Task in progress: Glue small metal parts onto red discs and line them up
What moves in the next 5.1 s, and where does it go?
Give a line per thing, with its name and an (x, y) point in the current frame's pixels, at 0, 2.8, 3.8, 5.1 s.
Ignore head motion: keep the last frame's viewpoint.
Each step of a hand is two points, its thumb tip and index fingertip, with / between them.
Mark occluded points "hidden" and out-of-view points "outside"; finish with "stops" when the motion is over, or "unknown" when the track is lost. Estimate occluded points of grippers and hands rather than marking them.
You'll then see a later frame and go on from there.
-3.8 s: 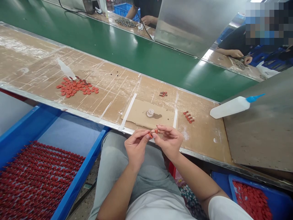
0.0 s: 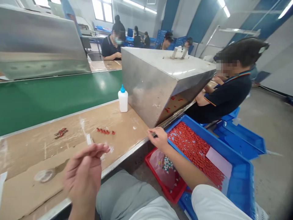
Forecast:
handful of red discs: hidden hidden (126, 156) (76, 196)
left hand: (96, 156)/(98, 148) (112, 152)/(110, 149) (115, 154)/(126, 141) (62, 197)/(79, 170)
right hand: (149, 131)/(149, 130) (165, 106)/(164, 107) (128, 158)/(122, 158) (91, 195)/(85, 188)

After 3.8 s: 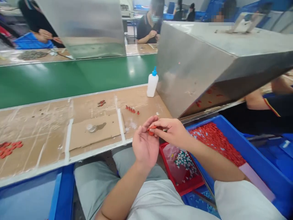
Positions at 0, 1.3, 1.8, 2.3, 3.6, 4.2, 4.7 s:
handful of red discs: (151, 131) (110, 146) (109, 146) (108, 151) (71, 152) (62, 153) (64, 153)
left hand: (142, 126)/(153, 118) (102, 143)/(114, 130) (105, 143)/(114, 130) (105, 146)/(110, 138) (66, 150)/(67, 145) (57, 153)/(58, 148) (60, 151)/(60, 147)
right hand: (152, 132)/(147, 131) (119, 150)/(116, 144) (113, 146)/(111, 143) (120, 152)/(112, 158) (97, 107)/(99, 107) (99, 108)/(99, 109) (101, 112)/(100, 115)

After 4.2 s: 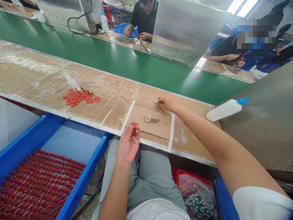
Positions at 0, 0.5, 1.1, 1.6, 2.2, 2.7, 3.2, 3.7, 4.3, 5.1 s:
handful of red discs: (134, 130) (133, 129) (134, 130) (135, 130) (136, 129) (136, 129) (136, 129) (145, 132) (144, 133) (143, 133)
small red and metal part: hidden (159, 108) (156, 107) (158, 106) (151, 114) (150, 116) (152, 112) (154, 123) (150, 127) (148, 127)
left hand: (131, 127)/(132, 123) (131, 126)/(133, 123) (132, 127)/(134, 123) (133, 127)/(134, 123) (135, 127)/(135, 122) (135, 127)/(135, 123) (136, 127)/(135, 123) (144, 129)/(146, 125) (144, 130)/(145, 126) (143, 130)/(144, 127)
right hand: (159, 104)/(158, 104) (160, 109)/(157, 110) (157, 110)/(154, 109) (155, 109)/(155, 106) (152, 116)/(151, 113) (150, 117)/(149, 115) (153, 113)/(154, 110) (155, 126)/(157, 121) (151, 132)/(153, 126) (149, 132)/(150, 126)

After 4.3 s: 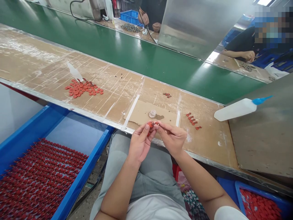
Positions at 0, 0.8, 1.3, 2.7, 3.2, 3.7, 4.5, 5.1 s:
handful of red discs: (149, 130) (148, 129) (147, 130) (143, 134) (143, 134) (144, 133) hidden hidden
small red and metal part: (156, 123) (153, 123) (152, 124) (156, 125) (157, 125) (159, 124) (160, 129) (162, 127)
left hand: (149, 126)/(150, 122) (148, 126)/(149, 123) (148, 126)/(148, 124) (154, 130)/(152, 127) (154, 130)/(151, 127) (151, 128)/(151, 127) (153, 132)/(152, 131) (155, 130)/(155, 130)
right hand: (157, 129)/(159, 123) (154, 129)/(156, 122) (154, 129)/(154, 123) (157, 129)/(159, 125) (158, 128)/(160, 124) (158, 127)/(161, 122) (158, 133)/(160, 129) (160, 130)/(166, 118)

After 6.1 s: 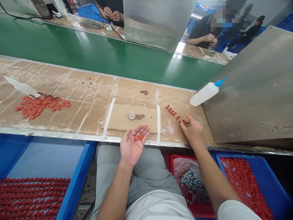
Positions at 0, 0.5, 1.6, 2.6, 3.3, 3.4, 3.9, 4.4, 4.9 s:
handful of red discs: (139, 137) (138, 138) (137, 140) (125, 128) stops
small red and metal part: hidden hidden hidden (145, 94) (145, 101) (144, 103) (137, 106) (131, 112) (131, 112)
left hand: (131, 129)/(141, 126) (131, 128)/(142, 125) (136, 132)/(140, 129) (123, 129)/(123, 125) stops
right hand: (182, 121)/(186, 115) (184, 124)/(188, 118) (144, 138)/(137, 134) (145, 95)/(145, 95) (142, 103)/(142, 101) (142, 105)/(142, 103) (137, 108)/(137, 105) (132, 114)/(129, 112) (132, 115)/(129, 113)

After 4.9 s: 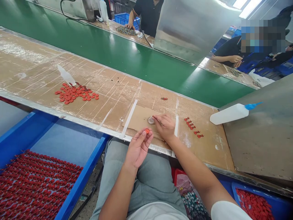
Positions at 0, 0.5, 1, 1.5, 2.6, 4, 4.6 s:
handful of red discs: (147, 131) (147, 130) (150, 132) (149, 132) (149, 133) (154, 134) (155, 135)
small red and metal part: (155, 117) (160, 116) (157, 128) (154, 130) (154, 131) (159, 133) (160, 133)
left hand: (145, 133)/(146, 129) (145, 132)/(145, 128) (149, 134)/(149, 129) (149, 134)/(148, 130) (149, 136)/(147, 131) (155, 138)/(153, 135) (157, 139)/(153, 136)
right hand: (155, 119)/(152, 117) (161, 118)/(161, 115) (158, 133)/(159, 127) (155, 136)/(157, 130) (154, 136)/(155, 131) (157, 136)/(160, 133) (159, 136)/(161, 131)

